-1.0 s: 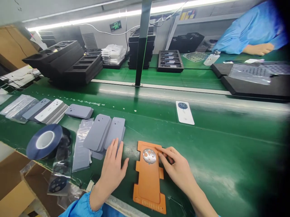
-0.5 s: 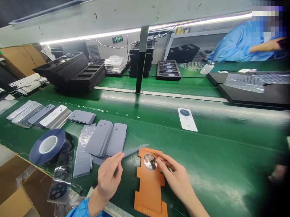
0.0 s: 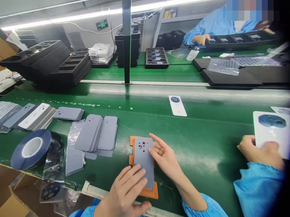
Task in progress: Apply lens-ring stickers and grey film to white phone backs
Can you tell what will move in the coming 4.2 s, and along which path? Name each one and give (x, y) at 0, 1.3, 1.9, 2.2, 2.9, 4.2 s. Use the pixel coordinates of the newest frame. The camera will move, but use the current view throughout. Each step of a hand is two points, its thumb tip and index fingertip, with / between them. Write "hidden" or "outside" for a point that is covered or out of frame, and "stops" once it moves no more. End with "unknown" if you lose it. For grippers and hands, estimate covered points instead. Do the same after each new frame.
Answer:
white phone back with grey inner side: (144, 162) (132, 162) (115, 168) (100, 164) (135, 105) (139, 105)
round black lens-ring sticker: hidden hidden hidden (114, 146) (136, 100) (136, 99)
left hand: (150, 205)/(146, 180) (140, 195)/(141, 177) (123, 172)/(127, 159) (115, 163)/(121, 151) (82, 156)/(80, 144) (135, 191)/(136, 176)
right hand: (147, 147)/(147, 135) (138, 165)/(136, 147) (142, 180)/(140, 161) (131, 170)/(132, 156) (143, 104)/(146, 102) (144, 149)/(144, 134)

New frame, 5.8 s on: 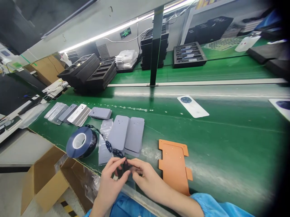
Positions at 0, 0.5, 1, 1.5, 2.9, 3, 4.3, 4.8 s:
round black lens-ring sticker: (124, 166) (126, 174) (173, 160) (174, 156) stops
clear sticker strip on blue roll: (114, 152) (108, 152) (97, 160) stops
left hand: (126, 170)/(126, 159) (119, 168)/(123, 163) (159, 163)/(161, 157) (166, 168)/(168, 154) (167, 168)/(169, 154) (166, 167)/(168, 154) (163, 152)/(162, 154) (165, 154)/(162, 155)
right hand: (132, 174)/(119, 167) (134, 170)/(125, 171) (176, 155)/(170, 155) (178, 151)/(172, 149) (178, 150)/(177, 146) (178, 150)/(177, 146) (178, 150)/(174, 150) (178, 150)/(175, 150)

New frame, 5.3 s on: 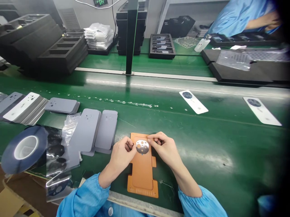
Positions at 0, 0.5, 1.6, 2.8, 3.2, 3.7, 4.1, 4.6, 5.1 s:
white phone back with grey inner side: (106, 129) (106, 129) (145, 158) (140, 167) (137, 172) (117, 168) (141, 102) (148, 96) (162, 97)
round black lens-ring sticker: (142, 146) (142, 146) hidden hidden hidden (117, 148) (140, 92) (148, 90) (160, 90)
round black lens-ring sticker: hidden hidden hidden hidden hidden hidden hidden (59, 170) (92, 164)
clear sticker strip on blue roll: (58, 166) (58, 166) (58, 166) (58, 166) (58, 166) (58, 166) (58, 166) (60, 164) (86, 154)
left hand: (133, 146)/(132, 148) (114, 153)/(117, 141) (141, 192)/(144, 174) (140, 193)/(143, 181) (135, 190)/(136, 176) (121, 165)/(126, 155) (65, 170)/(70, 163) (62, 174)/(62, 183) (82, 171)/(95, 158)
right hand: (148, 139)/(147, 139) (152, 139)/(149, 140) (151, 151)/(148, 134) (146, 158)/(140, 146) (154, 162)/(152, 152) (133, 165)/(132, 152) (147, 103)/(150, 102) (152, 96)/(154, 95) (91, 179)/(91, 162)

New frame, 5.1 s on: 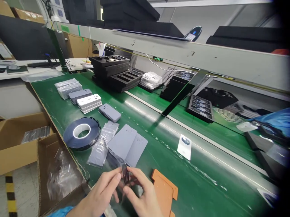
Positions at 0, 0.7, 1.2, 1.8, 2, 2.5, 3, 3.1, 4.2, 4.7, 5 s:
white phone back with grey inner side: (137, 150) (137, 150) (137, 150) (137, 150) (137, 150) (137, 150) (137, 150) (137, 150) (160, 168) (172, 206) (168, 213)
round black lens-ring sticker: (126, 174) (120, 166) (130, 189) (164, 192) (165, 191) (166, 191) (165, 191) (165, 191) (166, 192) hidden hidden
clear sticker strip on blue roll: (118, 161) (113, 156) (117, 161) (126, 158) stops
left hand: (121, 175)/(124, 169) (119, 175)/(121, 175) (128, 182)/(128, 190) (151, 201)/(155, 186) (153, 200)/(158, 188) (153, 201)/(161, 187) (154, 200)/(160, 187) (154, 200)/(160, 186) (141, 173)/(154, 169) outside outside
right hand: (125, 186)/(125, 171) (131, 187)/(124, 175) (140, 187)/(130, 183) (170, 191)/(167, 190) (171, 189)/(167, 189) (172, 190)/(167, 188) (170, 189)/(167, 187) (171, 189)/(168, 187) (181, 191)/(173, 184) (178, 201)/(177, 179) (177, 208)/(173, 190)

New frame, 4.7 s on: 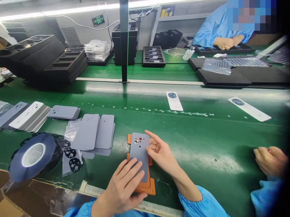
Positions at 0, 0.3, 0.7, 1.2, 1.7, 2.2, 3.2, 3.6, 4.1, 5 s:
white phone back with grey inner side: (139, 157) (140, 163) (139, 162) (135, 157) (130, 162) (105, 166) (130, 102) (103, 110) stops
round black lens-ring sticker: hidden hidden hidden hidden hidden (111, 148) (129, 96) (99, 103) stops
round black lens-ring sticker: hidden hidden hidden hidden hidden hidden (63, 170) (73, 178) (79, 172) (93, 176)
clear sticker strip on blue roll: (72, 158) (72, 158) (72, 158) (72, 158) (72, 158) (72, 158) (59, 169) (66, 166) (75, 154) (77, 164)
left hand: (143, 191)/(143, 173) (135, 188)/(141, 178) (137, 190)/(141, 179) (137, 190)/(142, 177) (129, 183)/(134, 176) (116, 164)/(121, 154) (60, 178)/(62, 172) (63, 172)/(71, 160) (86, 174)/(80, 154) (86, 172)/(89, 159)
right hand: (145, 148)/(143, 132) (148, 153)/(142, 143) (143, 154)/(138, 140) (131, 163)/(131, 144) (144, 164)/(145, 152) (132, 172)/(130, 158) (136, 102)/(138, 100) (109, 131)/(111, 131) (74, 181)/(72, 179) (97, 168)/(97, 165)

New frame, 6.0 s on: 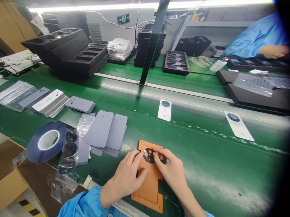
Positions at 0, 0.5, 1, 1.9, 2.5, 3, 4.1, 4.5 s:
left hand: (143, 170)/(144, 153) (144, 169)/(145, 153) (144, 170)/(147, 154) (143, 169)/(147, 154) (142, 169)/(146, 157) (144, 171)/(147, 155) (137, 167)/(142, 155) (119, 156)/(129, 145)
right hand: (155, 153)/(152, 152) (155, 153)/(151, 151) (155, 153)/(151, 150) (156, 154)/(151, 151) (158, 155)/(151, 150) (158, 155)/(151, 150) (162, 150)/(157, 143) (162, 150)/(158, 144)

